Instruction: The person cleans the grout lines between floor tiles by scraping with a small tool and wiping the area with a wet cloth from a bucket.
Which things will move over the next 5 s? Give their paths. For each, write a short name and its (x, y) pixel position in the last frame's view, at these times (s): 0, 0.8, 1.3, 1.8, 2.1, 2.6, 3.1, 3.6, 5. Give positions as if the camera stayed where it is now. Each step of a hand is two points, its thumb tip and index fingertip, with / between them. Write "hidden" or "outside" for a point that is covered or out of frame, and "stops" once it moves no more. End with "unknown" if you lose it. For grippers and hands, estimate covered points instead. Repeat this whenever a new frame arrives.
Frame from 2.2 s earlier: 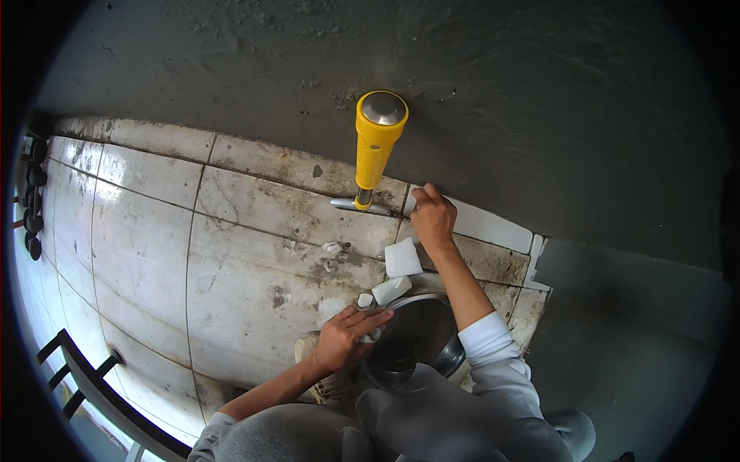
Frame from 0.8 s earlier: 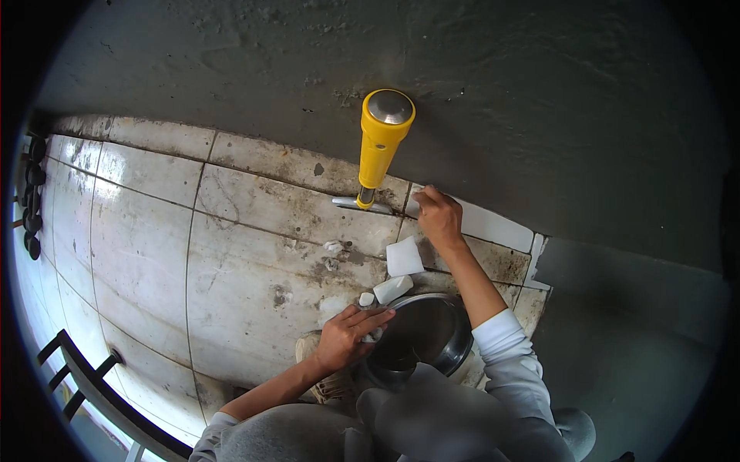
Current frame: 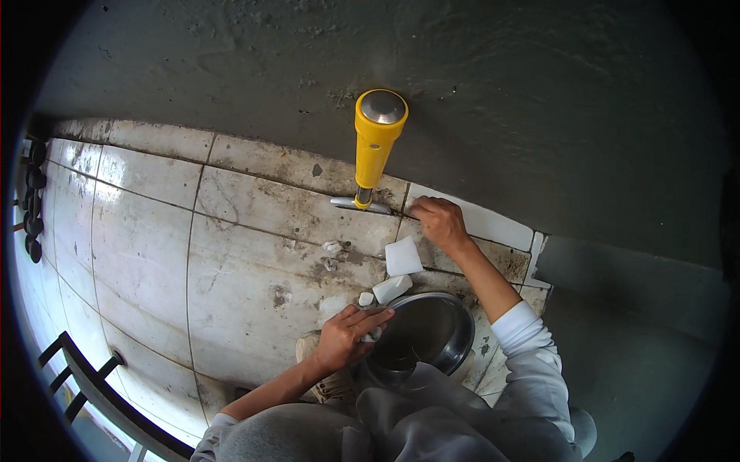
small white sponge piece: (410, 209) (412, 195) (413, 191) (411, 198) (412, 201) (410, 193) (412, 187) (408, 201) (437, 205)
crumpled grey cloth: (372, 333) (373, 334) (373, 334) (372, 332) (371, 333) (371, 332) (372, 333) (370, 333) (350, 326)
left hand: (377, 334)/(390, 316) (372, 339)/(391, 312) (373, 341)/(392, 313) (379, 332)/(390, 315) (378, 332)/(390, 315) (377, 333)/(389, 316) (375, 335)/(389, 314) (370, 341)/(391, 312) (368, 323)/(379, 303)
right hand: (421, 217)/(418, 218) (419, 205)/(414, 194) (420, 205)/(416, 195) (417, 207)/(412, 195) (416, 207)/(412, 195) (415, 206)/(411, 194) (416, 205)/(411, 193) (416, 210)/(410, 199) (445, 202)/(438, 201)

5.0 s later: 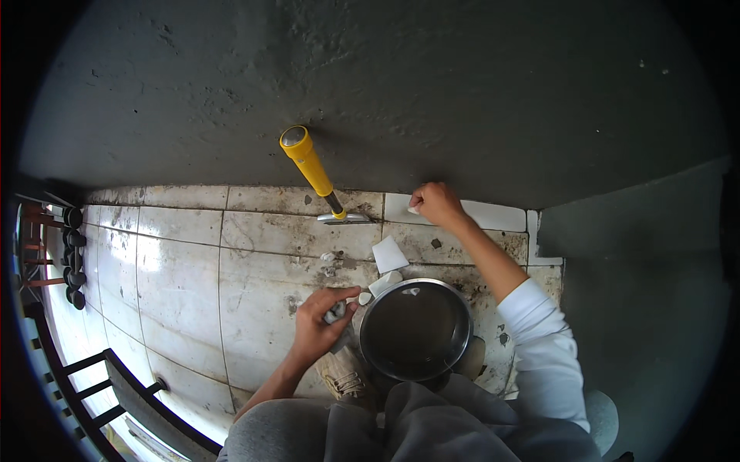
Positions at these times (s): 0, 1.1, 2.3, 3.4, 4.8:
small white sponge piece: (414, 209) (446, 218) (452, 217) (468, 230) (472, 234)
crumpled grey cloth: (335, 312) hidden hidden (347, 358) hidden
left hand: (353, 310)/(356, 289) outside (536, 456)/(551, 420) (364, 390)/(356, 340) outside
right hand: (421, 205)/(415, 205) (449, 217)/(447, 215) (455, 218)/(454, 216) (471, 230)/(469, 225) (476, 235)/(474, 231)

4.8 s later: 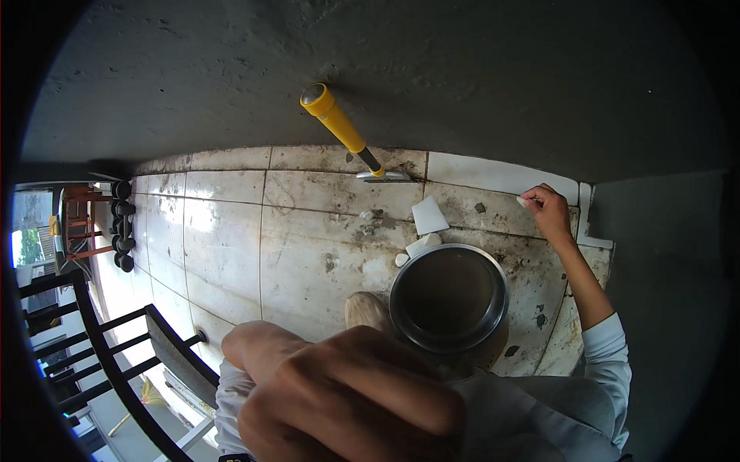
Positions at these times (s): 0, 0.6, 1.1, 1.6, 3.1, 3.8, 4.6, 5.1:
small white sponge piece: (523, 201) (528, 183) (468, 168) (465, 167) (438, 158) (440, 160) (436, 181) (438, 168)
crumpled grey cloth: hidden (355, 271) (404, 287) (398, 283) hidden (400, 284) stops
left hand: outside (397, 289)/(398, 280) (415, 293)/(414, 272) (407, 287)/(411, 268) unknown
right hand: (527, 202)/(525, 198) (535, 184)/(531, 181) (472, 177)/(468, 172) (468, 173)/(465, 166) (444, 174)/(441, 167) (447, 175)/(442, 167) (448, 181)/(441, 179) (448, 177)/(442, 174)

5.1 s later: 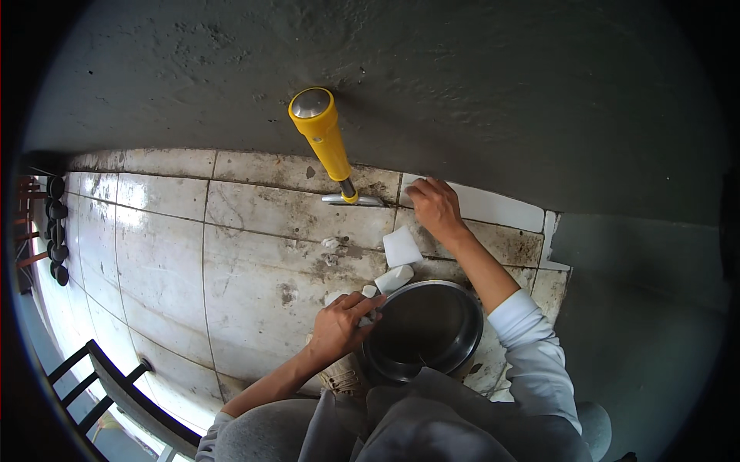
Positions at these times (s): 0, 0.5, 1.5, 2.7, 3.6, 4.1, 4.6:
right hand: (417, 200)/(411, 196) (416, 194)/(413, 190) (419, 192)/(416, 185) (418, 191)/(417, 180) (413, 197)/(411, 188) stops

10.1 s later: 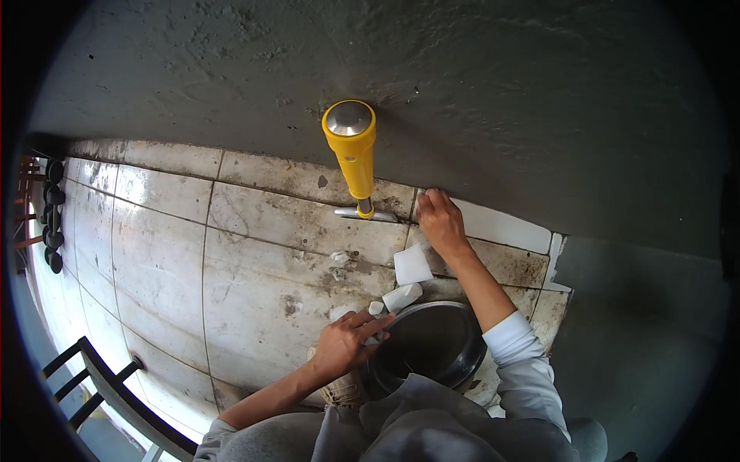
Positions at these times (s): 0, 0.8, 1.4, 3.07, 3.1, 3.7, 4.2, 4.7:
small white sponge piece: (421, 193) (441, 198) (442, 199) (459, 204) (458, 204) (453, 217) (476, 219) (470, 227)
right hand: (425, 209)/(424, 202) (443, 211)/(443, 205) (442, 212)/(444, 206) (457, 213)/(458, 209) (455, 213)/(456, 209) (460, 224)/(456, 217) (482, 224)/(479, 218) (473, 230)/(475, 226)

